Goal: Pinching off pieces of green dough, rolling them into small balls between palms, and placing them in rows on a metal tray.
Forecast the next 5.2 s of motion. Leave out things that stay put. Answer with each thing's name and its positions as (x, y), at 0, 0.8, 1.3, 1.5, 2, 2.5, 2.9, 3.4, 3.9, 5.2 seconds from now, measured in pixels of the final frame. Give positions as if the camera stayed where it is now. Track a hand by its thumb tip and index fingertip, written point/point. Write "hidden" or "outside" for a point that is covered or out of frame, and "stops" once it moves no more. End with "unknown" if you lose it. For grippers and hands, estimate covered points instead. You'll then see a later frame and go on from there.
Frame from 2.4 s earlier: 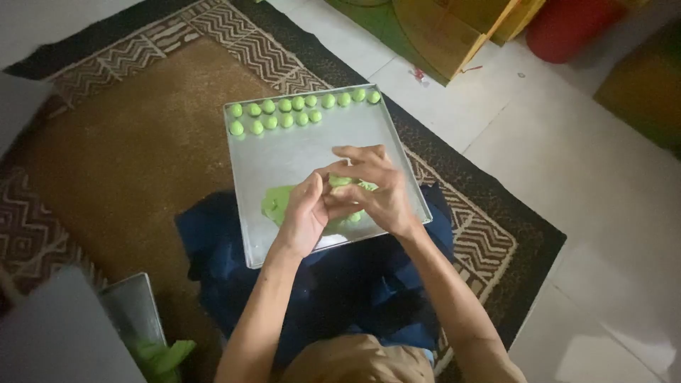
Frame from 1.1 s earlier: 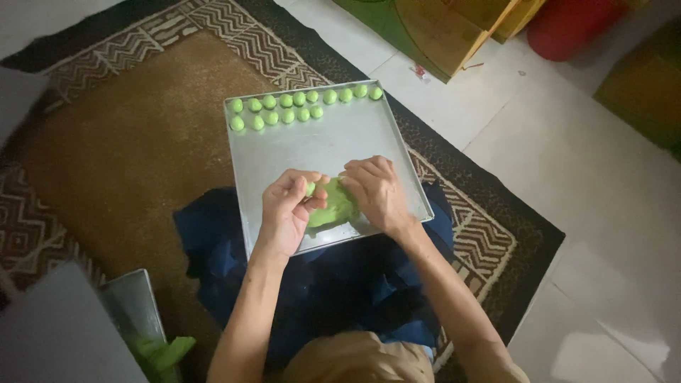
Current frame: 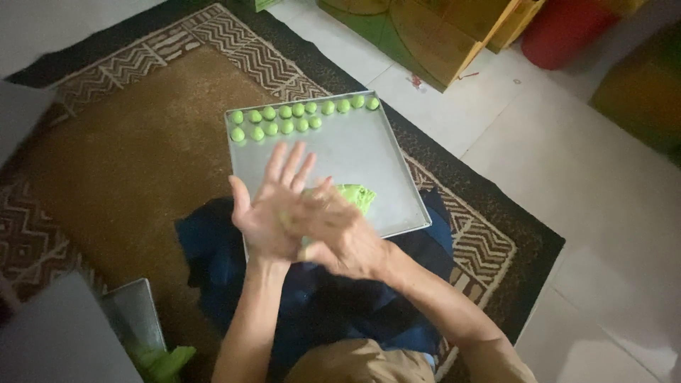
green dough ball: (287, 219) hidden hidden hidden hidden (329, 178) (342, 117) (329, 115) (333, 126) (327, 118)
left hand: (229, 176)/(282, 142) (249, 175)/(299, 144) (238, 173)/(281, 141) (257, 173)/(299, 148) (252, 169)/(294, 143) (279, 173)/(328, 154) (283, 193)/(300, 174) (293, 194)/(306, 176) stops
right hand: (303, 261)/(283, 222) (288, 274)/(257, 219) (307, 259)/(294, 207) (298, 260)/(283, 205) (322, 264)/(294, 229) (317, 197)/(317, 173) (341, 129)/(340, 109) (332, 121)/(325, 102) (338, 117)/(326, 119) (331, 122)/(327, 112)

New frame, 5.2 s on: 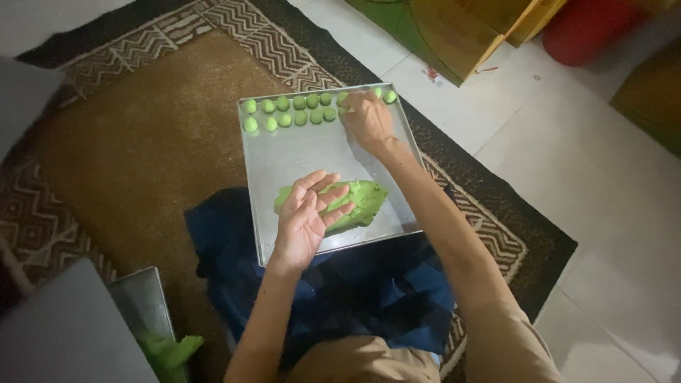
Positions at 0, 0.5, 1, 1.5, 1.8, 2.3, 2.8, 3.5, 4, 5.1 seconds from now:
green dough ball: hidden hidden hidden (383, 188) (391, 188) (399, 183) (345, 186) (328, 193) (316, 198) (319, 204)
left hand: (310, 192)/(320, 172) (307, 171)/(325, 145) (331, 165)/(338, 147) (332, 166)/(336, 151) (335, 166)/(340, 149) (335, 165)/(340, 149) (319, 151)/(349, 131) (291, 154)/(344, 134) (255, 155)/(308, 122) (280, 159)/(327, 136)
right hand: (347, 115)/(344, 105) (355, 201)/(347, 177) (376, 214)/(373, 179) (385, 194)/(379, 186) (383, 204)/(377, 180) (398, 192)/(396, 181) (350, 192)/(344, 175) (317, 252)/(294, 192) (340, 241)/(316, 201) (331, 234)/(311, 197)

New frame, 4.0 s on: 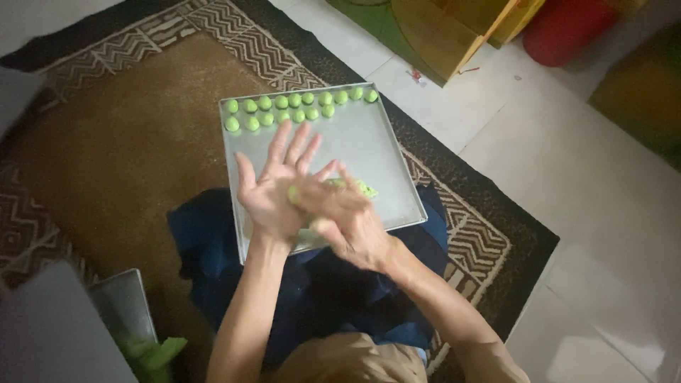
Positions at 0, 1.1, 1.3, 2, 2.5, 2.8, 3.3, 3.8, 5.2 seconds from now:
green dough ball: (295, 195) (297, 201) (298, 202) (327, 178) (314, 190) (305, 198) (290, 212) (339, 133) (338, 108)
left hand: (234, 154)/(287, 120) (259, 157)/(306, 133) (251, 151)/(295, 128) (319, 181)/(324, 164) (260, 169)/(320, 148) (242, 169)/(298, 135) (247, 163)/(288, 136) (259, 163)/(291, 139) (278, 165)/(300, 145)
right hand: (316, 235)/(294, 197) (308, 228)/(289, 194) (337, 222)/(299, 206) (328, 200)/(326, 156) (304, 239)/(289, 180) (302, 240)/(280, 183) (327, 239)/(289, 218) (326, 151)/(324, 118) (357, 106)/(339, 89)

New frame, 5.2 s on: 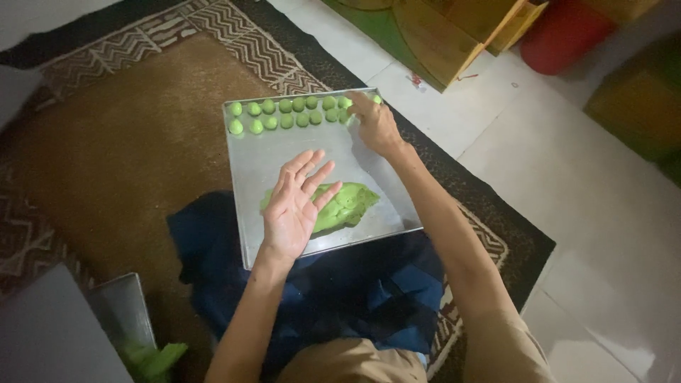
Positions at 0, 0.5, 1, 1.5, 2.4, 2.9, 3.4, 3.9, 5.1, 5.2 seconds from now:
green dough ball: hidden hidden (376, 200) (388, 199) (350, 181) (349, 195) (347, 199) (352, 206) (330, 193) (308, 208)
left hand: (287, 172)/(309, 151) (312, 172)/(317, 152) (321, 178)/(322, 158) (324, 179)/(324, 161) (348, 193)/(344, 172) (327, 183)/(359, 173) (342, 201)/(350, 186) (345, 207)/(356, 196) (316, 178)/(323, 152) (269, 170)/(310, 141)
right hand: (363, 114)/(346, 97) (370, 222)/(364, 178) (366, 210)/(371, 196) (379, 211)/(380, 194) (352, 195)/(350, 168) (341, 205)/(350, 173) (341, 214)/(344, 195) (339, 222)/(341, 168) (335, 215)/(331, 166) (323, 247)/(307, 191)

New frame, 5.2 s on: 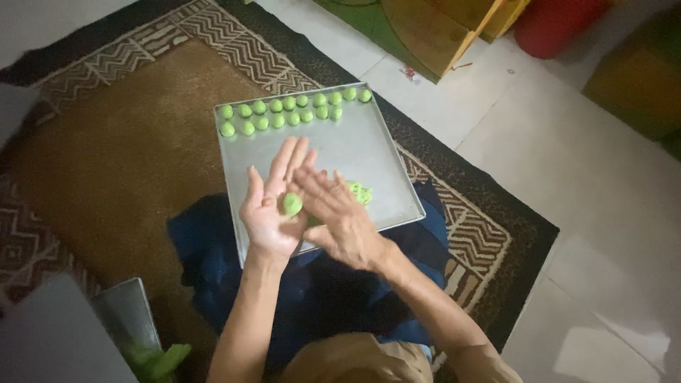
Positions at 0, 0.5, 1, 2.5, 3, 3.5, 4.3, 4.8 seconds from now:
green dough ball: (292, 203) hidden hidden hidden hidden (296, 215) (361, 111) (351, 100)
left hand: (249, 168)/(290, 137) (246, 160)/(302, 139) (239, 164)/(284, 131) (247, 170)/(292, 145) (282, 167)/(326, 148) (245, 173)/(293, 146) (252, 169)/(277, 146) (269, 178)/(282, 159)
right hand: (305, 241)/(289, 186) (299, 251)/(279, 196) (304, 274)/(265, 237) (315, 244)/(298, 206) (291, 287)/(255, 227) (316, 246)/(297, 208) (352, 123)/(358, 100) (352, 109)/(351, 89)

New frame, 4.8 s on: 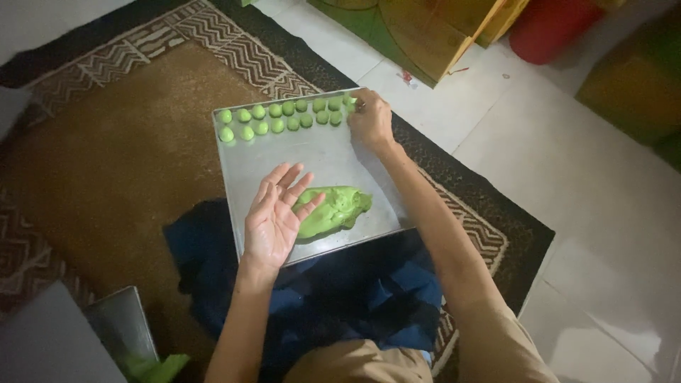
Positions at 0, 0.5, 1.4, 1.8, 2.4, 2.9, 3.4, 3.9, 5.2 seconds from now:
small green dough piece: hidden hidden hidden (360, 191) (361, 184) (368, 173) (341, 184) (336, 186) (272, 236)
left hand: (270, 184)/(284, 165) (275, 185)/(285, 165) (319, 181)/(325, 162) (321, 182)/(326, 165) (321, 184)/(325, 166) (329, 188)/(331, 170) (352, 199)/(340, 162) (327, 189)/(341, 161) (248, 171)/(300, 142)
right hand: (351, 115)/(351, 95) (360, 116)/(352, 104) (342, 206)/(342, 188) (360, 193)/(356, 184) (362, 191)/(357, 178) (374, 172)/(369, 164) (344, 185)/(348, 173) (342, 185)/(339, 166) (315, 273)/(273, 234)

